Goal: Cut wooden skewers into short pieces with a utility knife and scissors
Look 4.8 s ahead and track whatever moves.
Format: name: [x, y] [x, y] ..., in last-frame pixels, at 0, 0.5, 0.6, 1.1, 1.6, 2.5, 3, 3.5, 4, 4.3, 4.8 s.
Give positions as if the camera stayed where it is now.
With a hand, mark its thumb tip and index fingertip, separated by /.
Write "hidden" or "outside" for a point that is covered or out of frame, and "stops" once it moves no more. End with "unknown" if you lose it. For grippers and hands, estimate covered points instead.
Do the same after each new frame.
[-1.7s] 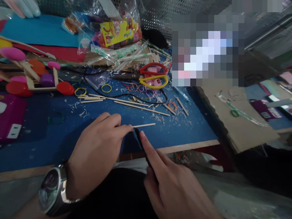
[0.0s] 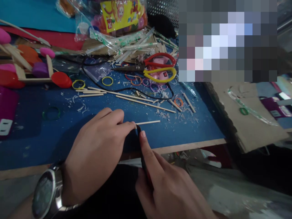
red and black utility knife: [145, 163] [141, 134] [140, 135] [140, 134] [150, 162] [148, 156] [150, 160] [147, 154] stops
left hand: [128, 127]/[133, 129] [131, 127]/[132, 132] [130, 127]/[132, 133] [128, 127]/[132, 134] [135, 128]/[132, 131] [130, 125]/[134, 128] [129, 126]/[131, 135] [129, 126]/[133, 130] stops
right hand: [145, 170]/[142, 129] [147, 167]/[140, 131] [146, 169]/[140, 131] [151, 170]/[142, 132] [152, 168]/[144, 129] [151, 159]/[142, 124] [153, 165]/[142, 131] [149, 159]/[140, 126] stops

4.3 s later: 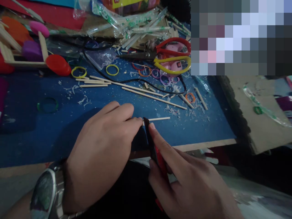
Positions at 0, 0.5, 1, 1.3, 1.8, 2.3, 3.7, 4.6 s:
red and black utility knife: [156, 155] [156, 154] [156, 155] [156, 155] [158, 159] [155, 151] [196, 140] [180, 132]
left hand: [135, 123]/[141, 128] [136, 123]/[140, 128] [135, 123]/[141, 126] [135, 123]/[141, 125] [135, 123]/[139, 129] [137, 122]/[135, 135] unknown
right hand: [159, 162]/[149, 126] [158, 160]/[150, 125] [158, 161]/[149, 125] [158, 159]/[149, 124] [161, 161]/[148, 124] [159, 155]/[145, 121] [194, 150]/[189, 110] [179, 139]/[178, 104]

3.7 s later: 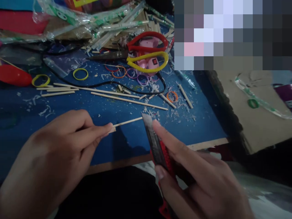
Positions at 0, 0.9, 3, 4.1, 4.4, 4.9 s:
red and black utility knife: [160, 155] [148, 143] [119, 110] [139, 131] [135, 133] [135, 133]
thin wooden skewer: hidden [121, 128] [88, 161] [109, 130] [111, 127] [111, 128]
short flat popsicle stick: hidden [110, 133] [68, 118] stops
right hand: [162, 164]/[151, 120] [150, 150]/[144, 112] [119, 116]/[105, 117] [153, 144]/[135, 121] [149, 143]/[132, 125] [146, 144]/[129, 120]

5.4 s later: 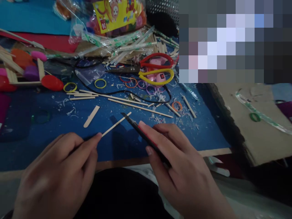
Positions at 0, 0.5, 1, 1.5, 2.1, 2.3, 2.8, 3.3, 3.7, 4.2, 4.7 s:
red and black utility knife: [146, 137] [134, 138] [133, 139] [132, 141] [130, 142] [129, 141] [124, 138] [125, 138] [128, 141] [135, 146] [140, 151]
thin wooden skewer: [112, 127] [117, 124] [118, 124] [118, 123] [118, 123] [119, 123] [118, 123] [117, 123] [117, 125] [120, 125] [121, 126]
left hand: [94, 145]/[103, 137] [102, 140]/[111, 132] [101, 140]/[111, 134] [102, 139]/[109, 134] [102, 139]/[112, 131] [102, 140]/[114, 128] [101, 138]/[111, 128] [124, 162]/[109, 125] [105, 154]/[110, 124] [106, 151]/[107, 125] [109, 151]/[108, 125]
right hand: [153, 147]/[139, 123] [147, 153]/[131, 129] [145, 155]/[130, 130] [143, 158]/[129, 132] [142, 160]/[127, 132] [142, 159]/[127, 132] [139, 156]/[122, 130] [138, 154]/[120, 128] [139, 156]/[122, 131] [143, 164]/[126, 137] [143, 169]/[130, 143]

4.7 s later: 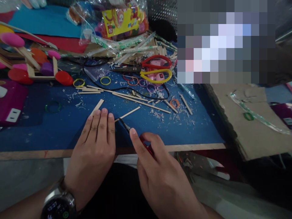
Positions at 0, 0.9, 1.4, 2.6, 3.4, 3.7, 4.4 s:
red and black utility knife: [139, 138] [136, 132] [132, 132] stops
right hand: [142, 153]/[131, 130] [146, 147]/[136, 127] [142, 147]/[132, 126] [138, 149]/[129, 127] stops

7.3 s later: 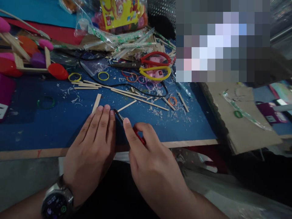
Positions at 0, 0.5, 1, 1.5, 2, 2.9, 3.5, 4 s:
red and black utility knife: [133, 131] [133, 130] [135, 134] [131, 128] [131, 129] [157, 117] [127, 67] [132, 88]
thin wooden skewer: [122, 109] [121, 109] [121, 109] [120, 106] [120, 108] [119, 104] [117, 106] [157, 75]
left hand: [113, 138]/[115, 113] [116, 137]/[115, 113] [114, 137]/[114, 113] [113, 138]/[117, 113] [114, 137]/[115, 113] [125, 150]/[115, 108] [97, 109]/[96, 117] [126, 63]/[119, 74]
right hand: [136, 144]/[124, 121] [135, 143]/[124, 120] [136, 147]/[126, 124] [132, 141]/[121, 118] [132, 143]/[121, 119] [167, 126]/[156, 105] [141, 71]/[120, 61] [125, 102]/[125, 87]

